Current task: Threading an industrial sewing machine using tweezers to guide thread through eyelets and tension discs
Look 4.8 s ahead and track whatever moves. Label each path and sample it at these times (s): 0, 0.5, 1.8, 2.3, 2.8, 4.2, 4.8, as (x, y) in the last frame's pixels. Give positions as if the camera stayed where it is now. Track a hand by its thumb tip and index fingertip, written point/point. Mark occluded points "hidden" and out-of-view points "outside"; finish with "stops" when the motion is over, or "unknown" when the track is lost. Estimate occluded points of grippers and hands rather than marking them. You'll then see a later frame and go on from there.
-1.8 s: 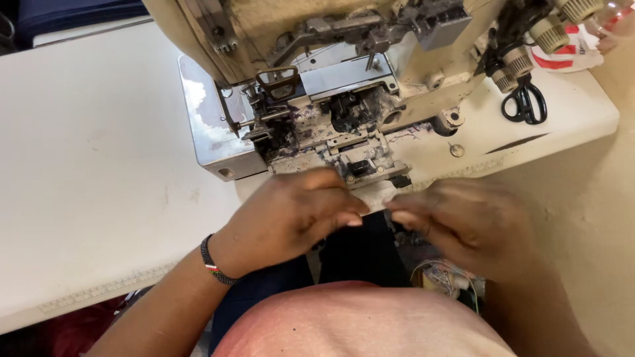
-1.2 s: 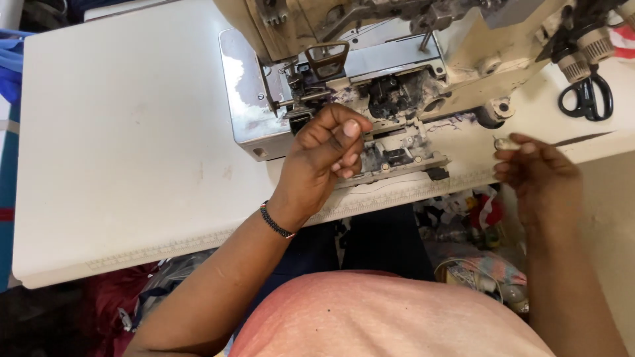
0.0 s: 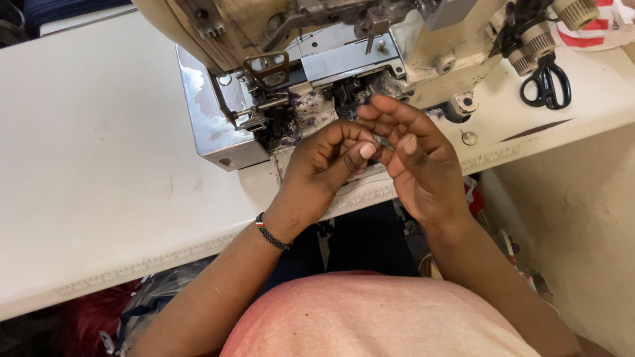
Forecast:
thin dark sewing thread: (377, 145) (380, 145) (383, 155) (383, 157) (357, 133) (328, 141) (329, 139)
left hand: (370, 149)/(372, 149) (378, 151)/(382, 145) (375, 158)/(380, 154) (373, 160)/(376, 160) (345, 139)/(354, 141) (325, 150)/(331, 149) (326, 149)/(336, 134)
right hand: (399, 145)/(379, 110) (388, 141)/(384, 134) unknown

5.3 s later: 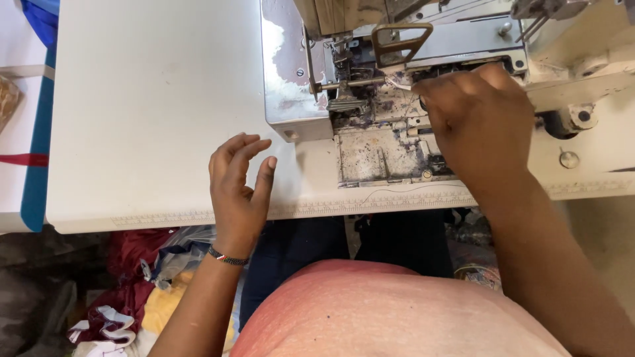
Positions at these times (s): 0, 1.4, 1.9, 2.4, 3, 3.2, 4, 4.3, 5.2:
left hand: (269, 161)/(269, 144) (275, 165)/(271, 155) stops
right hand: (430, 90)/(418, 89) (410, 99)/(402, 87) (408, 101)/(402, 87) (409, 101)/(402, 89) (406, 101)/(401, 89) stops

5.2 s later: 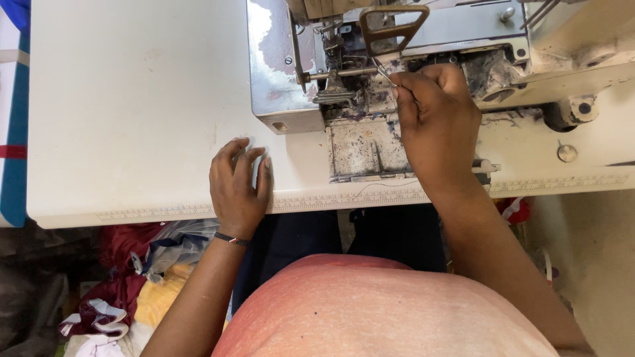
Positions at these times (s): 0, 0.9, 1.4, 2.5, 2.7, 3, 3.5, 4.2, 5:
curved metal tweezers: (390, 80) (391, 81) (387, 81) (394, 85) (390, 80) (388, 80) (396, 85) (388, 79) (363, 56)
right hand: (398, 90)/(397, 78) (400, 90)/(396, 77) (398, 91)/(395, 81) (397, 90)/(396, 80) (399, 89)/(399, 80) (398, 87)/(396, 80) (398, 91)/(398, 82) (399, 89)/(397, 81) (371, 60)/(368, 47)

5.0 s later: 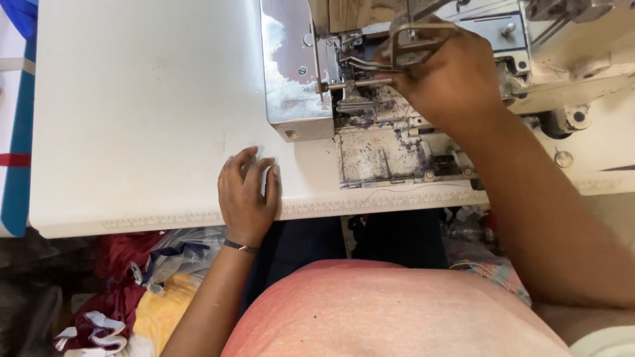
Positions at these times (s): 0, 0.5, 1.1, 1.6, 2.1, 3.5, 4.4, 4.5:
curved metal tweezers: (375, 66) (371, 72) (473, 180) (392, 85) (372, 93) (525, 193) (463, 170) (442, 201)
thin dark sewing thread: hidden hidden (412, 179) (388, 180) (392, 178) (425, 178) (402, 135) (390, 159)
left hand: (272, 167)/(271, 160) (272, 166)/(272, 158) (385, 187)/(394, 182) (377, 180)/(384, 178) (377, 181)/(388, 179) (390, 157)/(399, 156) (262, 195)/(296, 176) (359, 210)/(379, 163)
right hand: (383, 70)/(380, 58) (401, 71)/(389, 68) (432, 182)/(428, 182) (408, 73)/(408, 72) (388, 86)/(392, 75) (449, 199)/(442, 197) (427, 153)/(411, 140) (415, 176)/(399, 160)

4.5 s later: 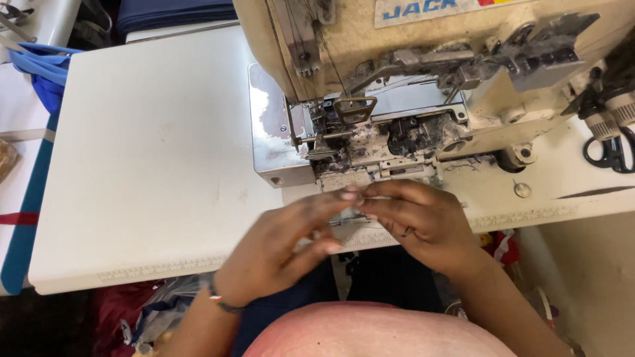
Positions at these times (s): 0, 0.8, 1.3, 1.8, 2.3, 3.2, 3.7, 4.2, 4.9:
curved metal tweezers: (408, 232) (433, 169) (442, 161) (459, 149) (399, 168) (380, 170) (355, 127) (350, 124) (362, 139)
thin dark sewing thread: (357, 198) (373, 172) (377, 174) (377, 173) (365, 164) (351, 169) (337, 130) hidden hidden
left hand: (332, 242)/(345, 202) (369, 181)/(368, 180) (373, 179)/(376, 181) (368, 175)/(375, 172) (351, 171)/(360, 166) (349, 177)/(354, 160) (272, 205)/(275, 199) (285, 210)/(284, 206) (287, 214)/(287, 207)
right hand: (383, 212)/(367, 199) (383, 173)/(384, 168) (387, 179)/(384, 164) (414, 163)/(403, 151) (406, 180)/(400, 170) (393, 174)/(385, 171) (374, 125)/(374, 123) (364, 119)/(387, 137) (391, 146)/(399, 129)

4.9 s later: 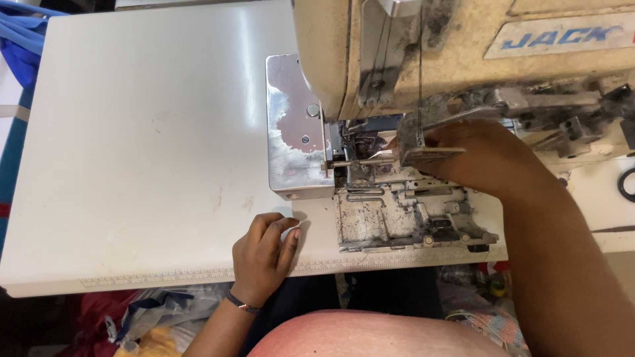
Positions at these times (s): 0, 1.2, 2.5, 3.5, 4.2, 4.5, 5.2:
curved metal tweezers: (383, 153) (375, 140) (375, 136) hidden hidden hidden (457, 222)
thin dark sewing thread: hidden hidden hidden hidden (299, 66) (293, 83) (247, 138)
left hand: (295, 231)/(294, 222) (297, 232)/(296, 223) (297, 231)/(296, 224) (284, 220)/(285, 215) (303, 19)/(302, 30) (263, 36)/(278, 40) (210, 141)/(218, 134)
right hand: (417, 166)/(425, 145) (392, 142)/(388, 139) (383, 138)/(396, 132) (430, 142)/(442, 152) (385, 146)/(395, 134) (433, 143)/(434, 145) (432, 239)/(447, 212)

